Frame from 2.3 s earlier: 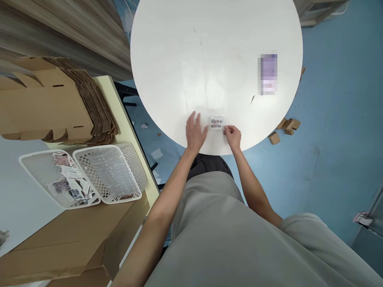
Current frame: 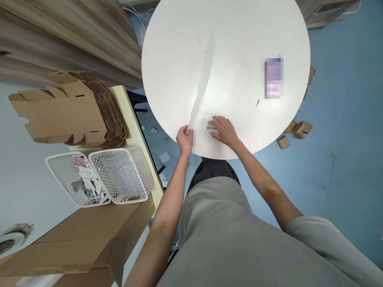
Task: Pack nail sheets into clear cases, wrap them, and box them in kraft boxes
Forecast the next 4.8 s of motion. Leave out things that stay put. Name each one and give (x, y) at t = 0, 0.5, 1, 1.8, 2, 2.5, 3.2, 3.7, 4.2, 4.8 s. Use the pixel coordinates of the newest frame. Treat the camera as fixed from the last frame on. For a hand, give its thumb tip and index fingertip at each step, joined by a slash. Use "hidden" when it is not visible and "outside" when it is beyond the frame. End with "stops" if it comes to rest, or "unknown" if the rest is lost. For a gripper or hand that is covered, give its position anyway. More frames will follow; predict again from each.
white foam wrapping sheet: (202, 84) (196, 88) (211, 91) (213, 90) (217, 89) (198, 102) (200, 96) (196, 92) stops
left hand: (191, 130)/(190, 127) (193, 128)/(191, 124) (215, 130)/(218, 123) (211, 124)/(208, 122) (213, 123)/(210, 122) (198, 133)/(192, 129) (190, 132)/(199, 125) (198, 125)/(191, 112) (193, 117)/(196, 123) (193, 117)/(189, 112)
right hand: (213, 132)/(209, 123) (212, 128)/(210, 118) (219, 117)/(218, 116) (224, 120)/(224, 124) (225, 121)/(224, 123) (205, 142)/(196, 127) (207, 133)/(198, 127) (203, 113)/(210, 122) (203, 114)/(208, 123) (201, 125)/(197, 121)

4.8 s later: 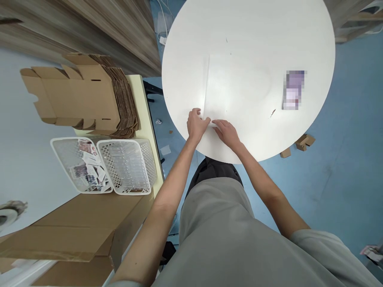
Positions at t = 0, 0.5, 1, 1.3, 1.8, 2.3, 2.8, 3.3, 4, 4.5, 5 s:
white foam wrapping sheet: (215, 92) (217, 90) (218, 88) (216, 94) (217, 102) (221, 101) (213, 117) (212, 107) (220, 111) (182, 85) (187, 78)
left hand: (207, 117)/(204, 112) (207, 113)/(209, 115) (206, 112)/(212, 109) (206, 125)/(214, 113) (206, 120)/(209, 119) (210, 120)/(217, 110) (211, 136)/(213, 125) (209, 110)/(206, 115) (210, 108)/(218, 104) (173, 92)/(173, 84) (179, 85)/(181, 79)
right hand: (215, 127)/(211, 122) (214, 117)/(215, 113) (214, 114)/(211, 110) (213, 124)/(211, 116) (215, 118)/(214, 115) (216, 117)/(213, 111) (218, 134)/(214, 126) (213, 108)/(214, 105) (215, 114)/(216, 121) (180, 84)/(186, 87) (189, 81)/(195, 83)

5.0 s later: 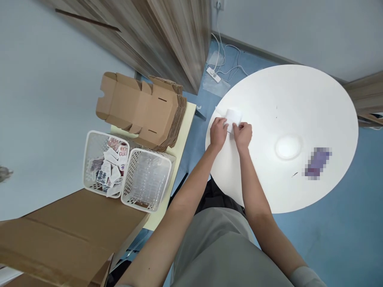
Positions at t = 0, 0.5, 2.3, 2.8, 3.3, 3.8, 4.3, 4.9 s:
white foam wrapping sheet: (233, 120) (223, 121) hidden (234, 123) stops
kraft cardboard box: (138, 107) (138, 107) (248, 139) (256, 156) (254, 155) (253, 160) (251, 158) (249, 159)
left hand: (226, 125)/(229, 120) (215, 127)/(218, 122) (231, 173)/(247, 164) (236, 177)/(246, 175) (229, 172)/(236, 162) (231, 172)/(238, 160) (237, 166)/(233, 155) (233, 166)/(234, 167)
right hand: (234, 124)/(238, 126) (228, 125)/(228, 120) (267, 166)/(263, 159) (279, 175)/(279, 169) (253, 161)/(264, 149) (246, 179)/(261, 163) (246, 177)/(260, 161) (245, 179)/(258, 162)

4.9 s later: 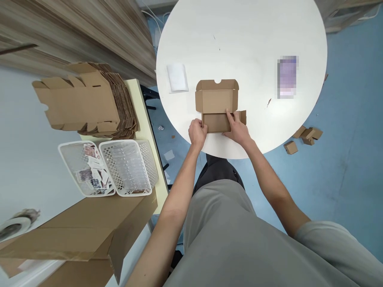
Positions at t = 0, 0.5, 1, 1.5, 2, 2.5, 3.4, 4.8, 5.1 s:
white foam wrapping sheet: (177, 77) (177, 77) (177, 77) (177, 77) (175, 74) (172, 72) (205, 122) (218, 117) (219, 121)
kraft cardboard box: (217, 110) (219, 109) (220, 111) (221, 111) (225, 110) (224, 103) (220, 106) stops
left hand: (203, 124)/(204, 125) (203, 125)/(205, 124) (204, 125)/(205, 123) (205, 124)/(206, 124) (189, 79)/(177, 73) (180, 78)/(173, 76) (205, 125)/(203, 123) (215, 130)/(219, 122) (205, 110)/(199, 99)
right hand: (222, 133)/(226, 109) (243, 122)/(246, 120) (228, 124)/(231, 127) (234, 121)/(233, 125) (237, 96)/(240, 107) (194, 91)/(199, 104) (204, 121)/(207, 116) (221, 118)/(223, 119) (238, 101)/(242, 97)

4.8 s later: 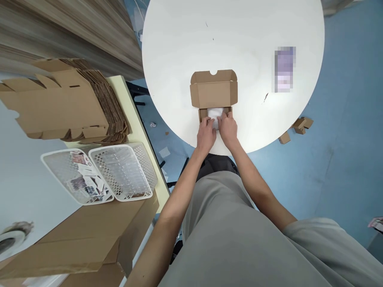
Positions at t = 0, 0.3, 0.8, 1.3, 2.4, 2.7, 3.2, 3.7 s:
kraft cardboard box: (214, 104) (214, 104) (217, 112) (218, 130) (226, 131) (221, 131) (220, 124) (219, 124)
left hand: (212, 129)/(217, 120) (202, 108)/(194, 97) (203, 113)/(200, 102) (207, 141)/(206, 126) (215, 148)/(214, 143) (208, 144)/(209, 142) (210, 138)/(207, 135) (205, 135)/(202, 129)
right hand: (218, 116)/(220, 116) (236, 98)/(239, 93) (230, 108)/(231, 99) (234, 140)/(232, 122) (249, 142)/(244, 141) (244, 143)/(239, 147) (235, 134)/(234, 142) (236, 134)/(233, 137)

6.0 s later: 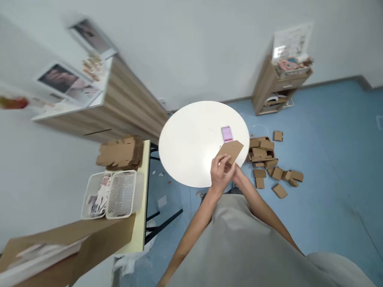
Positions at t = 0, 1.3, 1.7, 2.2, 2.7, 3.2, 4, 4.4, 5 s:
kraft cardboard box: (230, 154) (266, 150) (266, 150) hidden hidden hidden hidden hidden hidden
empty clear plastic case: hidden hidden hidden hidden hidden hidden (125, 181) (104, 189) (102, 201)
left hand: (232, 162)/(231, 155) (266, 164)/(263, 159) (245, 162)/(244, 158) (183, 173)/(184, 171) (140, 193)/(141, 193) (127, 193)/(129, 192) (117, 191)/(119, 190) (101, 191)/(109, 187) (97, 207)/(103, 194)

